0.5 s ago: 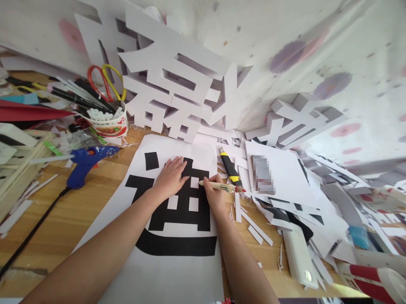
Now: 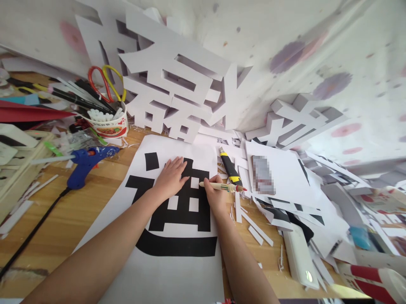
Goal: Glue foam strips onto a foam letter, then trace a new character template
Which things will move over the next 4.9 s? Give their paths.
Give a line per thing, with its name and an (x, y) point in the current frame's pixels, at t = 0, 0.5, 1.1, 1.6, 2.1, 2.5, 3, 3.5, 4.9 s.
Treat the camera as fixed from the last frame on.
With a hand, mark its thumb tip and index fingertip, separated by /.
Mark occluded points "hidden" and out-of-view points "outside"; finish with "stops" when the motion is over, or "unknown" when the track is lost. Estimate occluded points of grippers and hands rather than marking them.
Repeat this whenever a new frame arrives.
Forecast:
cream multicolor pen: (222, 187) (222, 187) (223, 190) (217, 193) (216, 196) stops
right hand: (206, 179)/(211, 187) (206, 179)/(212, 187) (207, 176)/(207, 181) (196, 187)/(203, 191) (196, 191)/(204, 198) (195, 191)/(203, 199) (194, 192)/(202, 198) (194, 192)/(202, 199) (197, 190)/(203, 197)

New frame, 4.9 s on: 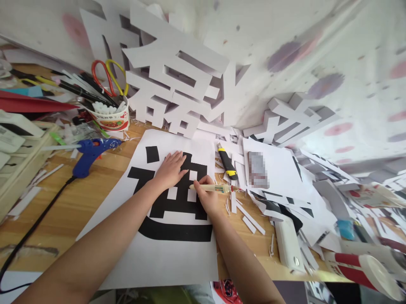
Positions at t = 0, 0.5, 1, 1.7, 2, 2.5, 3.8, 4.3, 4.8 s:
cream multicolor pen: (213, 187) (218, 188) (218, 188) (207, 195) (214, 194) (208, 222) (202, 222) stops
paper template with black character: (174, 199) (174, 199) (174, 199) (174, 199) (174, 199) (174, 199) (168, 196) (168, 196) (166, 199)
left hand: (187, 169)/(185, 156) (187, 169)/(186, 157) (189, 172)/(187, 157) (179, 173)/(178, 161) (159, 179)/(155, 162) (159, 179)/(155, 162) (118, 202)/(115, 191) (111, 194)/(111, 190) (110, 202)/(112, 195)
right hand: (196, 181)/(201, 188) (201, 177)/(201, 183) (199, 178)/(201, 186) (197, 177)/(197, 173) (205, 174)/(204, 171) (206, 205)/(206, 195) (198, 206)/(198, 197) stops

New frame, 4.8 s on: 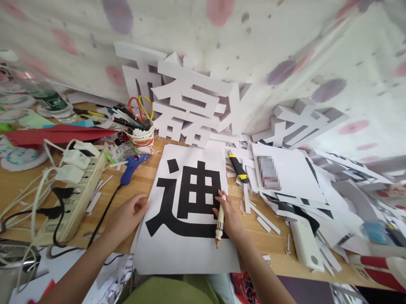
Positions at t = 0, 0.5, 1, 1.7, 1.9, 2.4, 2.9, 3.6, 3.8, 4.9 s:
cream multicolor pen: (220, 221) (220, 224) (220, 223) (233, 240) (232, 241) (227, 223) (215, 204) stops
left hand: (148, 203)/(147, 198) (153, 198)/(150, 188) (180, 206)/(179, 186) (179, 207)/(179, 187) (180, 208)/(180, 189) (180, 208)/(180, 189) (179, 207)/(177, 188) (159, 242)/(163, 216) (156, 247)/(160, 220) (147, 215)/(152, 198)
right hand: (215, 208)/(214, 200) (215, 210)/(213, 201) (216, 209)/(214, 200) (222, 230)/(224, 215) (223, 229)/(223, 216) (223, 213)/(222, 203) (209, 196)/(212, 186) stops

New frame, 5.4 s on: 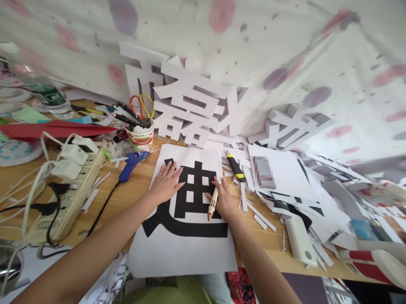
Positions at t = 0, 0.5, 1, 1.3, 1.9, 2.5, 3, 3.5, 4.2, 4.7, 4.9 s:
cream multicolor pen: (213, 202) (213, 202) (213, 203) (214, 203) (204, 156) (211, 156) stops
left hand: (182, 183)/(181, 169) (186, 173)/(182, 162) (192, 175)/(190, 164) (195, 181)/(194, 167) stops
right hand: (208, 194)/(211, 184) (208, 194)/(211, 184) (209, 194)/(211, 183) (208, 194)/(211, 183) (199, 150)/(190, 152) (198, 153)/(203, 157) stops

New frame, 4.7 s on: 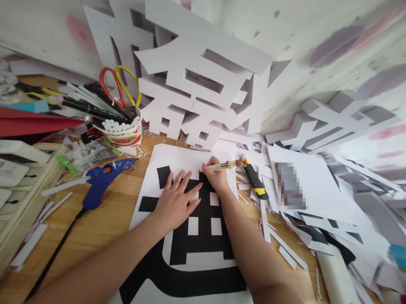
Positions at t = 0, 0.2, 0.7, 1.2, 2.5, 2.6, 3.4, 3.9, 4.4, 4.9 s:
cream multicolor pen: (222, 166) (222, 166) (217, 173) (220, 176) (207, 193) (207, 191) (206, 194) (206, 196) (218, 180) (195, 191)
right hand: (203, 164)/(210, 170) (203, 164)/(210, 170) (201, 160)/(203, 157) (203, 161)/(202, 158) (206, 180)/(202, 171) (205, 180)/(202, 172) (205, 181)/(202, 171) (205, 183)/(202, 172) (207, 170)/(206, 164) (197, 183)/(192, 172)

